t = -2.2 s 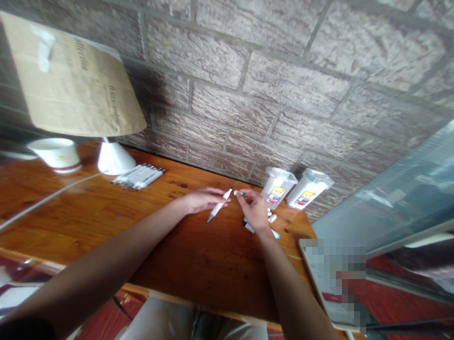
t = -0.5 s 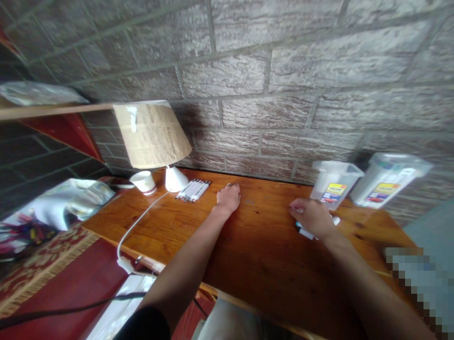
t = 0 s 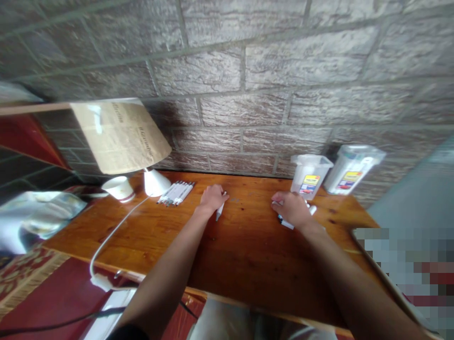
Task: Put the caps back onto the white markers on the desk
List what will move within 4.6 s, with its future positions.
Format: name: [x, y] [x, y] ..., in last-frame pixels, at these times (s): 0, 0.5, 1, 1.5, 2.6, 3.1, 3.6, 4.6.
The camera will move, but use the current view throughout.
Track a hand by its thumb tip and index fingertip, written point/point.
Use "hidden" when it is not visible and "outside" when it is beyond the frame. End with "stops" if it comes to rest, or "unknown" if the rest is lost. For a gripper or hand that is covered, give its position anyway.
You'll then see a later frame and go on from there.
white dual-tip marker: [221, 208] [250, 202] [257, 195] [257, 196] [271, 183] [295, 174] [296, 175] [285, 191]
left hand: [228, 196]/[226, 195] [254, 188]/[252, 185] [256, 188]/[253, 184] [258, 195]/[260, 192] [266, 197]/[266, 197] [289, 232]/[295, 229] [266, 202]/[266, 196] [266, 203]/[268, 202]
right hand: [276, 203]/[272, 201] [275, 200]/[272, 195] [254, 200]/[250, 197] [254, 200]/[252, 200] [267, 192]/[270, 177] [288, 174]/[287, 166] [291, 173]/[290, 176] [272, 184]/[271, 191]

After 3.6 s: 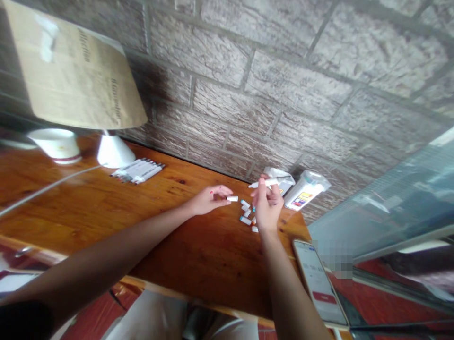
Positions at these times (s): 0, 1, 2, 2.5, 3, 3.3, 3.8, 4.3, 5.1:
white dual-tip marker: [265, 183] [252, 195] [249, 197] [267, 195] [253, 193] [247, 195] [246, 195] [252, 194] [248, 195]
small white marker cap: [233, 198] [228, 196] [227, 193] [229, 195] [225, 191] [223, 193] [225, 194] [228, 195] [223, 194]
left hand: [233, 202]/[235, 196] [233, 203]/[234, 202] [232, 199]/[232, 200] [232, 199]/[232, 198] [229, 197]/[227, 194] [227, 196]/[223, 195] [229, 197]/[232, 196] [230, 197]/[231, 196] [228, 197]/[226, 196]
right hand: [262, 180]/[260, 183] [244, 186]/[240, 192] [239, 193]/[238, 193] [258, 184]/[256, 183] [244, 189]/[241, 189] [236, 192]/[234, 192] [236, 192]/[233, 193] [242, 192]/[238, 193] [238, 192]/[235, 194]

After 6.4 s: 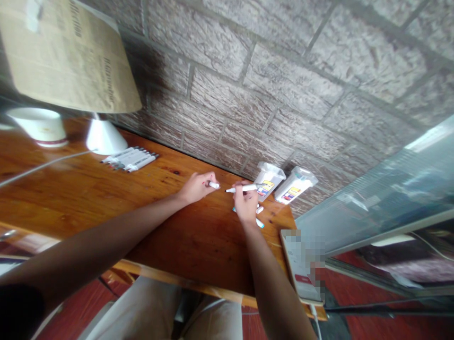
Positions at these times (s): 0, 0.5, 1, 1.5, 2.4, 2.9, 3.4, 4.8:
white dual-tip marker: [245, 188] [240, 191] [239, 189] [242, 190] [235, 190] [251, 188] [233, 192] [244, 186]
right hand: [237, 183]/[233, 188] [229, 184]/[226, 188] [227, 185]/[224, 186] [233, 182]/[229, 192] [225, 185]/[222, 186] [243, 178]/[236, 183] [229, 182]/[240, 175] [234, 181]/[231, 182]

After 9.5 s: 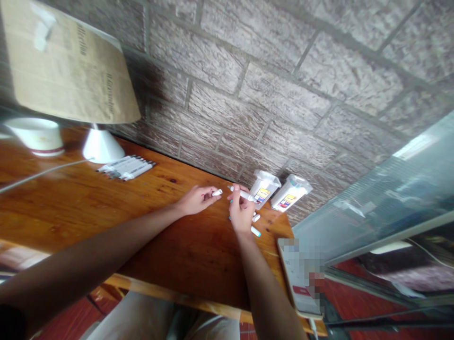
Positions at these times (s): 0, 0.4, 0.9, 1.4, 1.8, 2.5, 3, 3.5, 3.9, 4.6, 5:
white dual-tip marker: [243, 195] [239, 195] [241, 194] [244, 196] [239, 196] [237, 196] [235, 197] [238, 197] [234, 196] stops
right hand: [237, 188]/[231, 188] [230, 189]/[224, 197] [233, 188]/[227, 195] [236, 188]/[233, 184] [229, 190]/[225, 193] [228, 190]/[224, 191] [226, 190]/[221, 196] [230, 190]/[227, 186] [224, 190]/[221, 193] [227, 190]/[222, 189] [223, 191]/[218, 194]

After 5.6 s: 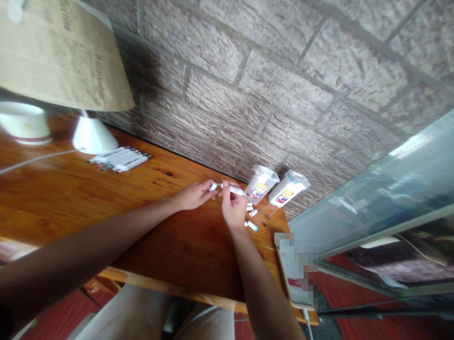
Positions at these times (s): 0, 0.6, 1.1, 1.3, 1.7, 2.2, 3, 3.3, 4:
white dual-tip marker: [235, 191] [230, 191] [233, 191] [237, 190] [229, 191] [241, 191] [245, 192] [240, 191] [233, 193]
right hand: [225, 184]/[219, 189] [221, 186]/[216, 189] [225, 184]/[220, 188] [226, 184]/[221, 188] [220, 186]/[214, 194] [234, 182]/[228, 184] [240, 183]/[238, 179] [232, 182]/[227, 186] [228, 184]/[227, 199]

